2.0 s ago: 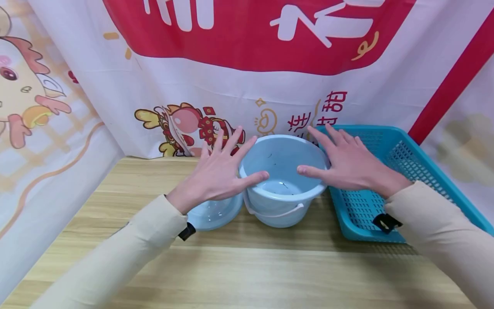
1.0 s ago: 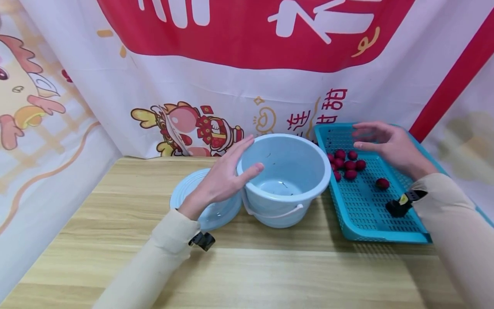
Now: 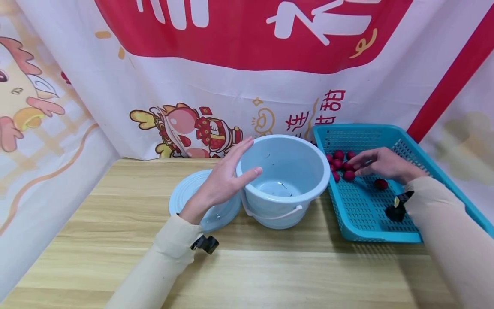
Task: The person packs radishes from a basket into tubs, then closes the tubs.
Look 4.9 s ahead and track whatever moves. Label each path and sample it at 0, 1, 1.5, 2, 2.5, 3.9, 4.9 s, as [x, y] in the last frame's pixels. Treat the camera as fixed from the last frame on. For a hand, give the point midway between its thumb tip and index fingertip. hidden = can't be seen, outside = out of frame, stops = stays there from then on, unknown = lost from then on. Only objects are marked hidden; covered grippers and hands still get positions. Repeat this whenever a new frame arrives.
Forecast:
small red radish: [349, 175] [347, 175] [347, 168] [341, 148] [322, 130] [283, 155] [285, 194]
right hand: [348, 168] [343, 173] [343, 167] [336, 147] [320, 128] [279, 155] [283, 156]

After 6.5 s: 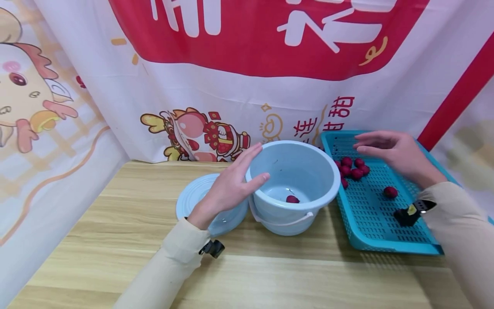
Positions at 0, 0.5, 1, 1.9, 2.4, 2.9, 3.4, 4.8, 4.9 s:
small red radish: [344, 184] [344, 184] [344, 184] [344, 182] [344, 181] [346, 176] [348, 162] [324, 140] [318, 141]
right hand: [352, 143] [361, 148] [348, 164] [339, 181] [339, 181] [342, 174] [348, 159] [323, 137] [317, 138]

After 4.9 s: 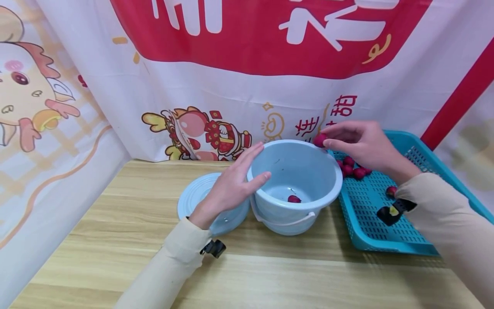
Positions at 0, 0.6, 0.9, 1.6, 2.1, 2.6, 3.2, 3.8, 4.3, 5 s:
small red radish: [320, 141] [291, 155] [292, 157] [292, 160] [292, 160] [291, 170] hidden hidden hidden hidden
right hand: [319, 137] [289, 154] [290, 156] [288, 160] [288, 160] [289, 160] [290, 160] [307, 147] [354, 145] [380, 166]

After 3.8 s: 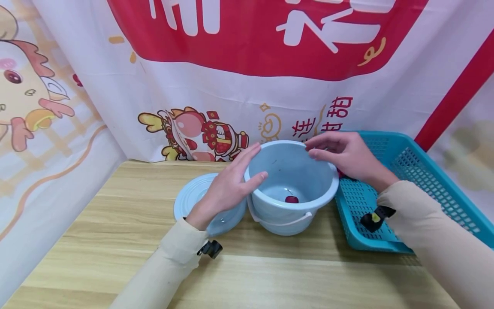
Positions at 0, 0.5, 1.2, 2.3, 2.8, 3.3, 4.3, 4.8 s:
small red radish: [388, 192] [388, 192] [388, 192] [387, 189] [385, 184] [375, 167] [337, 142] [311, 147]
right hand: [304, 148] [350, 146] [375, 167] [381, 186] [379, 181] [370, 165] [332, 140] [306, 144]

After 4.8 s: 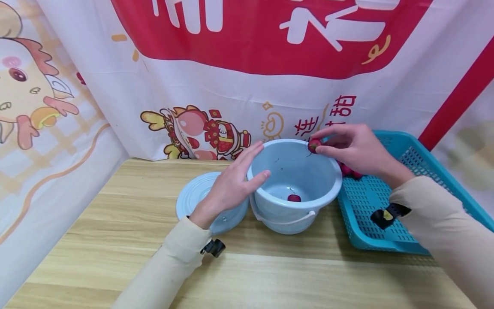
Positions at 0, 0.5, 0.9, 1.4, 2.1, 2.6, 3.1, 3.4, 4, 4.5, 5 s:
small red radish: [314, 146] [295, 157] [294, 159] [294, 160] [294, 160] [279, 182] hidden hidden hidden hidden hidden
right hand: [309, 144] [290, 156] [288, 159] [288, 160] [288, 161] [290, 160] [293, 158] [306, 149] [354, 147] [364, 151] [358, 163]

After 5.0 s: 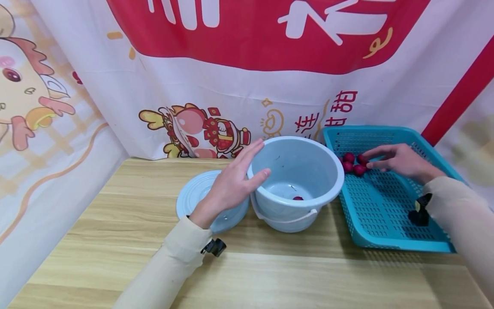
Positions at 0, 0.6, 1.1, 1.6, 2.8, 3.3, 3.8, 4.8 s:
small red radish: [359, 170] [359, 170] [361, 172] [361, 169] [346, 134] [320, 134] [297, 150] [293, 156]
right hand: [360, 160] [358, 167] [357, 170] [356, 167] [341, 131] [317, 131] [293, 148] [289, 156]

